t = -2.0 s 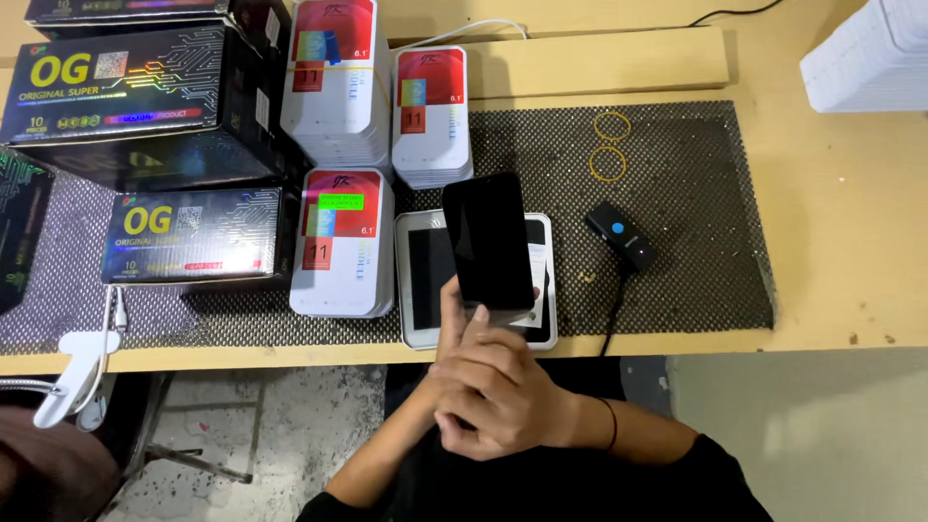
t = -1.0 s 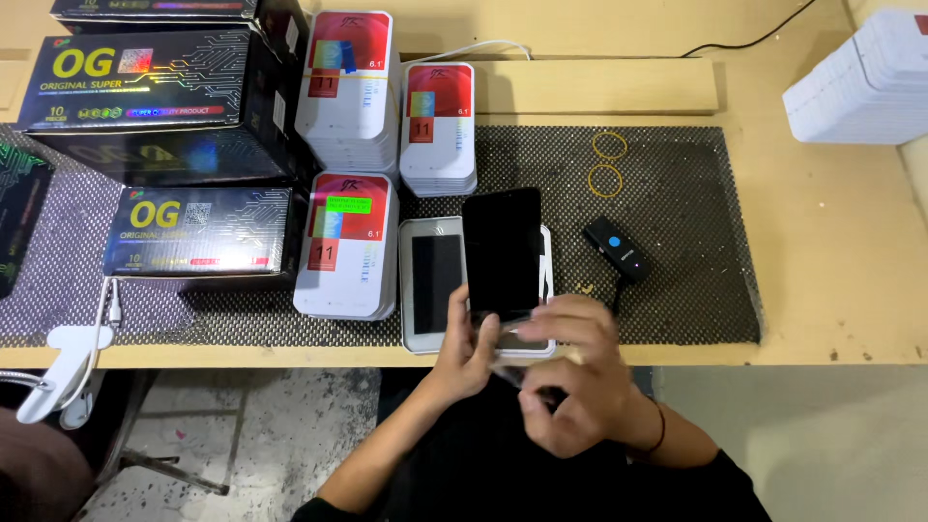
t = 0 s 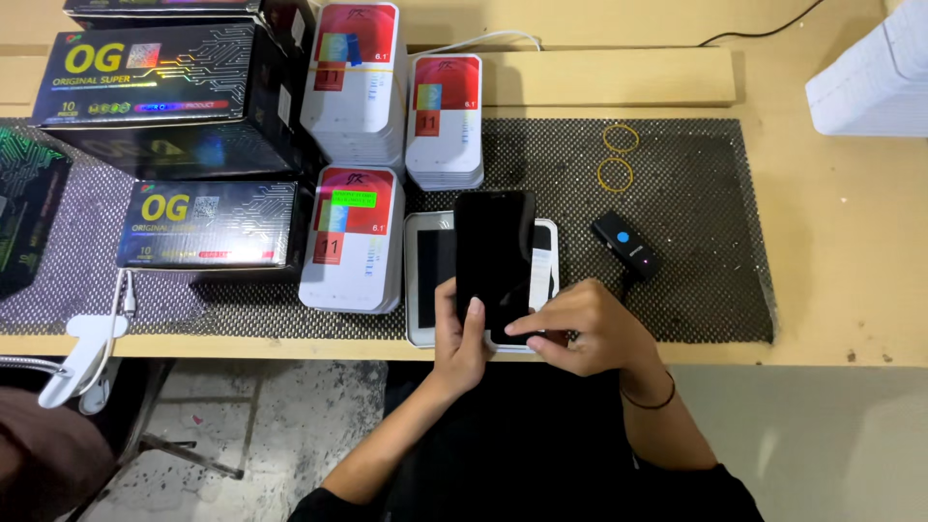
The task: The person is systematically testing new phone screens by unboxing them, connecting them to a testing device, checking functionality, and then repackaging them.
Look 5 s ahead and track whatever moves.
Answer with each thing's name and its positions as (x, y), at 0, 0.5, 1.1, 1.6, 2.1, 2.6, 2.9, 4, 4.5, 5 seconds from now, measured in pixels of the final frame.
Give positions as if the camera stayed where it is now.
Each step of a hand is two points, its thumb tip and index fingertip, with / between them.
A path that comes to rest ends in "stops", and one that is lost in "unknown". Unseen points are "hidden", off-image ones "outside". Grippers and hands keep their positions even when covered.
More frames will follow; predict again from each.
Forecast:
phone screen panel: (494, 267) (537, 286) (547, 330) (554, 360) (544, 305) (552, 338) (545, 292) (541, 295) (546, 311) (552, 327)
left hand: (464, 304)/(467, 282) (504, 320)/(512, 297) (503, 335)/(515, 329) (516, 343)/(535, 338) (516, 332)/(522, 306) (525, 355)/(520, 310) (519, 316)/(494, 294) (531, 318)/(514, 299) (536, 331)/(523, 309) (519, 329)/(523, 295)
right hand: (527, 335)/(505, 335) (570, 276)/(555, 266) (599, 277)/(590, 291) (615, 340)/(594, 339) (570, 295)/(563, 273) (592, 321)/(570, 280) (656, 255)/(590, 242) (553, 254)/(566, 216) (600, 220)/(589, 207) (590, 304)/(574, 287)

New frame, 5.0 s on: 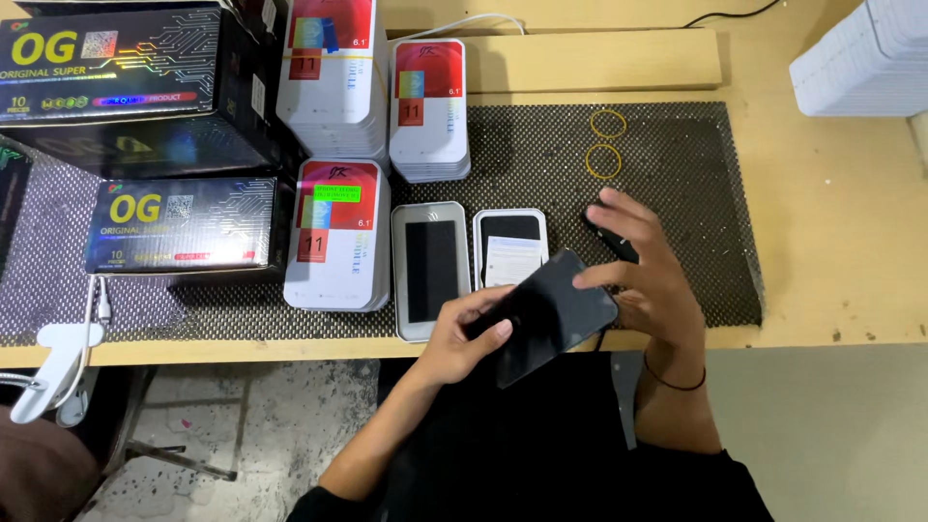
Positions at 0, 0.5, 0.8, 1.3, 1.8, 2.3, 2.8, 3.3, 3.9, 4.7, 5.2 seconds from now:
phone screen panel: (544, 316) (544, 311) (510, 276) (518, 268) (517, 268) (516, 267) (496, 255) (479, 252) (460, 239) stops
black barcode scanner with blue button: (606, 228) (606, 228) (606, 228) (606, 228) (606, 228) (606, 228) (606, 228) (614, 227) (613, 261) (600, 301) (601, 299)
left hand: (510, 319)/(514, 284) (505, 351)/(521, 290) (491, 305)/(481, 263) (482, 291)/(485, 282) (466, 286)/(479, 304) (490, 292)/(490, 282) (485, 294)/(472, 272) (479, 292)/(459, 270) (477, 290)/(450, 268) stops
right hand: (582, 291)/(566, 276) (545, 285)/(552, 271) (509, 303)/(525, 307) (522, 282)/(528, 289) (518, 279)/(518, 281) (517, 278)/(516, 276) (546, 260)/(542, 240) (598, 239)/(608, 207) (586, 267)/(605, 249) (575, 306)/(591, 291) (578, 301)/(590, 290)

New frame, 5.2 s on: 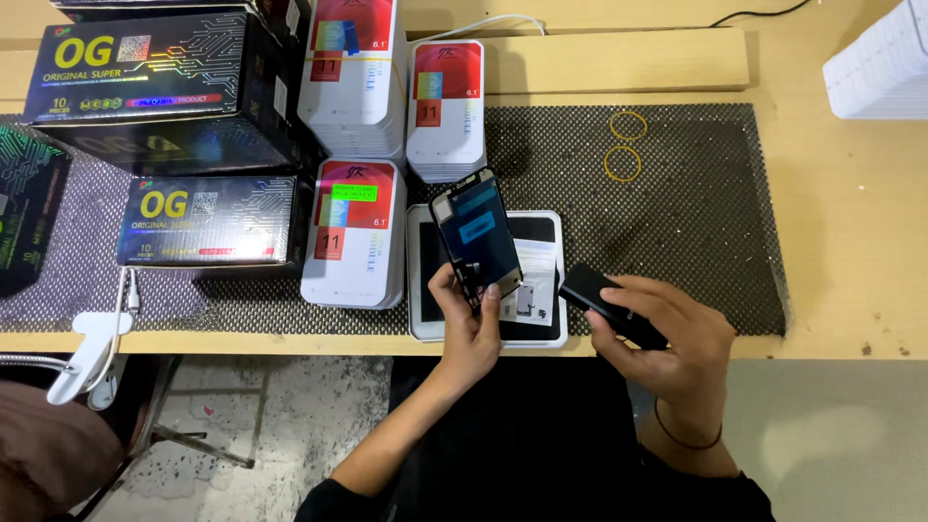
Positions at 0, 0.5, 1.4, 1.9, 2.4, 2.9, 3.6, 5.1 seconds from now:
phone screen panel: (477, 238) (485, 242) (475, 238) (501, 251) (533, 275) (538, 276) (528, 276) hidden
red and white tin lid with green sticker: (425, 270) (425, 270) (425, 270) (425, 270) (425, 270) (461, 262) (461, 263) (529, 274)
black barcode scanner with blue button: (612, 306) (606, 281) (622, 310) (629, 243) stops
left hand: (487, 289)/(466, 267) (491, 293)/(469, 268) (487, 289)/(461, 269) (496, 299)/(477, 273) (512, 314)/(497, 285) (448, 320)/(446, 309) (421, 318)/(411, 329) (551, 329)/(509, 265)
right hand: (591, 306)/(603, 295) (589, 284)/(601, 273) (600, 311)/(618, 298) (616, 250)/(631, 223) (556, 285)/(549, 246) (562, 263)/(566, 215) (537, 276)/(552, 249) (545, 268)/(571, 215)

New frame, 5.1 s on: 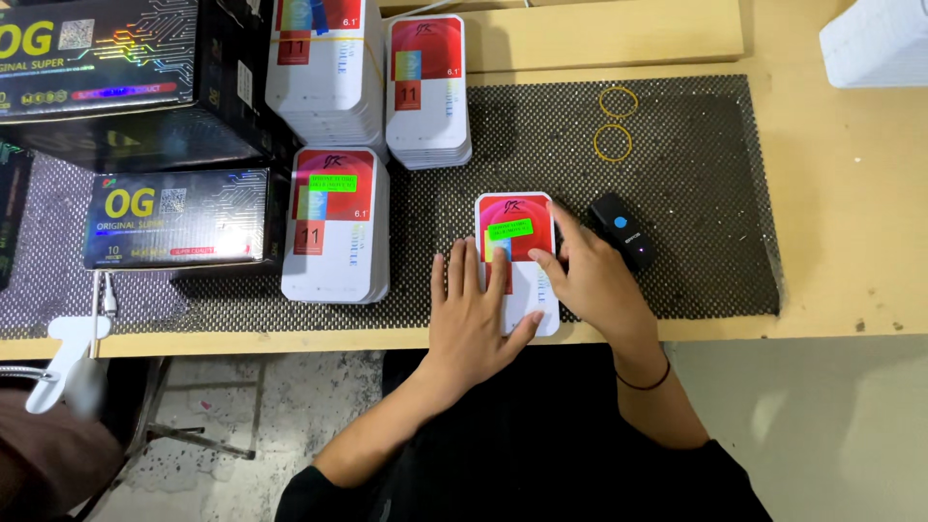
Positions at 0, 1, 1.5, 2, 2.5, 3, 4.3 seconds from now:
red and white tin lid with green sticker: (516, 262) (513, 261) (479, 257) (339, 219) (329, 219) stops
red and white tin lid: (426, 83) (426, 83) (426, 83) (426, 83) (426, 83) (438, 114) (514, 264)
left hand: (541, 316)/(497, 252) (561, 339)/(489, 252) (498, 322)/(452, 269) (371, 267)/(311, 244) (461, 187)/(450, 136) (455, 150)/(447, 111) (582, 364)/(544, 260)
right hand: (534, 254)/(559, 197) (553, 256)/(541, 206) (522, 268)/(521, 219) (523, 264)/(521, 229) (519, 263)/(522, 230) (518, 260)/(521, 232) (543, 252)/(551, 232)

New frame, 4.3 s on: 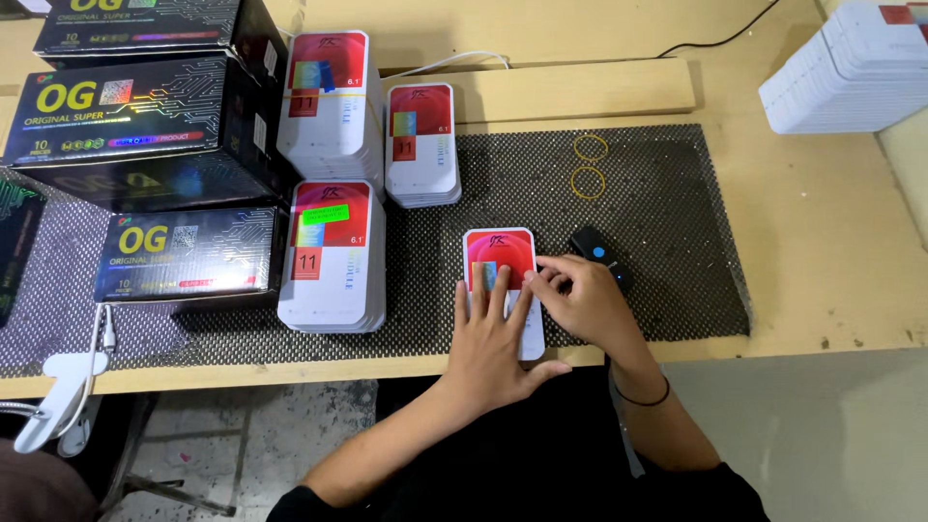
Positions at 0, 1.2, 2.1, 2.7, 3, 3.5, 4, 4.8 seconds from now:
left hand: (568, 382)/(529, 285) (548, 350)/(530, 284) (543, 364)/(522, 296) (540, 366)/(522, 299) (537, 365)/(521, 299) (537, 365)/(521, 301) (555, 312)/(533, 270) (540, 229)/(526, 217)
right hand: (528, 277)/(534, 259) (525, 334)/(528, 232) (549, 365)/(542, 357) (546, 360)/(550, 363) (546, 356)/(556, 366) (545, 355)/(558, 368) (562, 342)/(576, 348) (548, 277)/(550, 278)

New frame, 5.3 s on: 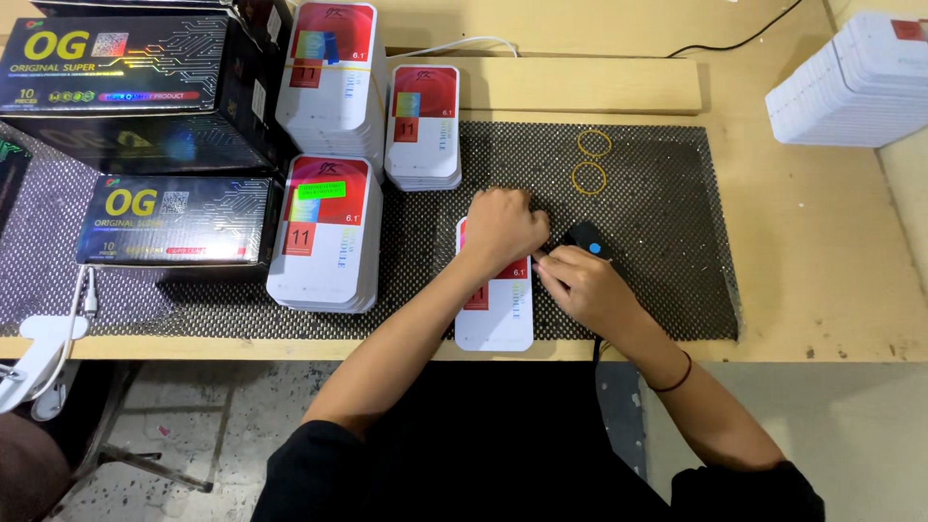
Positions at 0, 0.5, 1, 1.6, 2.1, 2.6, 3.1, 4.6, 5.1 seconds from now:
red and white tin lid: (494, 284) (492, 279) (465, 302) (473, 338) (447, 316) (422, 270) (418, 276) stops
left hand: (536, 217)/(520, 214) (534, 212)/(520, 216) (467, 206)/(445, 193) (499, 277)/(443, 266) (458, 270)/(420, 245) (397, 260)/(392, 210) (470, 260)/(441, 234) (522, 317)/(432, 227) (496, 280)/(485, 243)
right hand: (538, 269)/(535, 273) (529, 269)/(533, 274) (529, 286)/(533, 267) (502, 369)/(509, 327) (465, 394)/(470, 365) (481, 355)/(478, 334) (519, 296)/(519, 269) (524, 238)/(530, 218) (539, 268)/(531, 237)

